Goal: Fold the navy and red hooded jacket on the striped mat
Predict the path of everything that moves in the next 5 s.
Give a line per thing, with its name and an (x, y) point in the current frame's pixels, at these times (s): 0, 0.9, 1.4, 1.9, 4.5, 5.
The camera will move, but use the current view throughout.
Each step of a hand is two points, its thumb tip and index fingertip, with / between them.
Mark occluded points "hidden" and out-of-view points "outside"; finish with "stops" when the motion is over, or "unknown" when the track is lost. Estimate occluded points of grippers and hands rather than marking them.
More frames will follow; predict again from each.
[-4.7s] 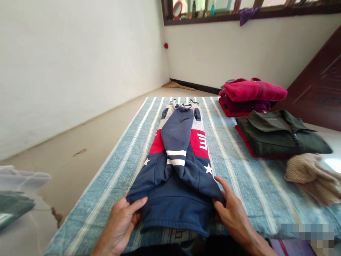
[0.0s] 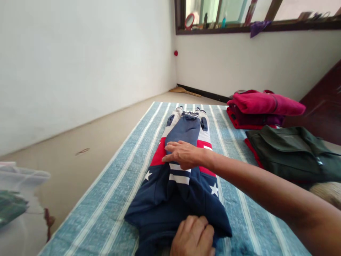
navy, red and grey jacket: (180, 171) (182, 164) (180, 162) (180, 162) (176, 179) (176, 183)
right hand: (177, 162)/(164, 162) (174, 142)/(174, 144) (179, 143)/(174, 142) (205, 145)/(211, 147) (197, 114)/(197, 113) (197, 113)/(196, 113)

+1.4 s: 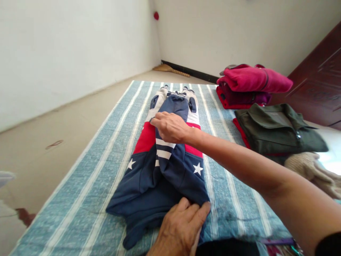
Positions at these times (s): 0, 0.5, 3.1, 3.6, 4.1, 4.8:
navy, red and grey jacket: (166, 149) (167, 149) (165, 160) (166, 164) (168, 152) (172, 152)
left hand: (197, 225)/(211, 206) (205, 217)/(195, 183) unknown
right hand: (162, 128)/(156, 128) (193, 130)/(198, 130) (183, 96)/(183, 95) (183, 95)/(182, 95) (184, 131)/(182, 125) (192, 160)/(188, 159)

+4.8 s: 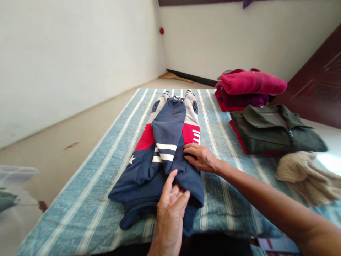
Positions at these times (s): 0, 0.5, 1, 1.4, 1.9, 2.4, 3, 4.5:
left hand: (188, 188)/(177, 171) (187, 171)/(185, 163) (193, 169)/(193, 162) (196, 170)/(195, 164) (199, 172)/(197, 166) (201, 171)/(197, 166) (203, 186)/(201, 177) (196, 204)/(203, 193)
right hand: (185, 157)/(182, 156) (190, 151)/(189, 155) (194, 144)/(192, 150) (183, 150)/(181, 154) (177, 150)/(165, 152) (170, 153)/(164, 154) (164, 144)/(164, 145) (168, 146)/(164, 147)

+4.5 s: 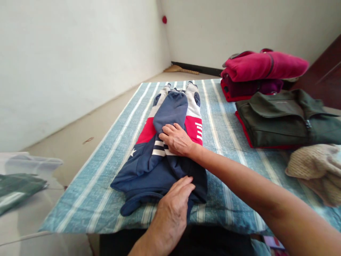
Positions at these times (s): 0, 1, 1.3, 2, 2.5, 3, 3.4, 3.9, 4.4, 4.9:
left hand: (192, 198)/(199, 187) (190, 210)/(198, 201) (182, 217)/(193, 208) (164, 219)/(176, 213) (185, 207)/(193, 197) (192, 201)/(192, 187) (177, 152)/(181, 142) (193, 157)/(181, 140) (192, 156)/(183, 141) (190, 154)/(185, 140)
right hand: (166, 139)/(162, 140) (178, 148)/(174, 149) (187, 155)/(181, 157) (206, 203)/(196, 201) (205, 204)/(195, 201) (179, 170)/(175, 174) (180, 123)/(178, 121) (175, 93)/(176, 95) (180, 97)/(179, 97) (171, 113)/(168, 109)

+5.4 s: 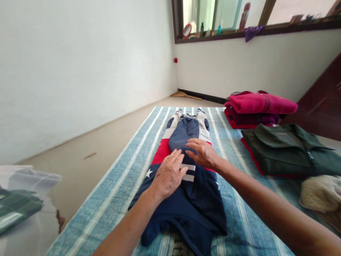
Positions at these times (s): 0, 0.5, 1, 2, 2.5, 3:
left hand: (186, 168)/(186, 156) (169, 216)/(175, 204) (191, 238)/(197, 244) (195, 218)/(195, 225) (193, 216)/(192, 223) (193, 218)/(191, 224)
right hand: (186, 152)/(185, 148) outside/(198, 241) outside/(206, 255) (205, 241)/(202, 246) (205, 243)/(208, 242) (201, 244)/(203, 255)

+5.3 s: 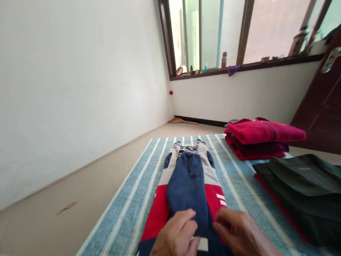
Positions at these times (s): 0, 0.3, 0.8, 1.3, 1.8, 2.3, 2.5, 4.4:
navy, red and grey jacket: (188, 217) (189, 192) (188, 188) (186, 187) (188, 184) (186, 189) stops
left hand: (190, 220)/(197, 217) (200, 164)/(198, 157) (196, 166)/(194, 156) (194, 164)/(192, 153) (187, 154)/(186, 150) (181, 148)/(177, 149) (180, 150)/(178, 149) unknown
right hand: (210, 211)/(213, 219) (201, 155)/(199, 156) (195, 150)/(196, 152) (194, 148)/(192, 150) (192, 150)/(192, 154) (191, 148)/(193, 154) (191, 148)/(193, 153) (189, 158)/(192, 156)

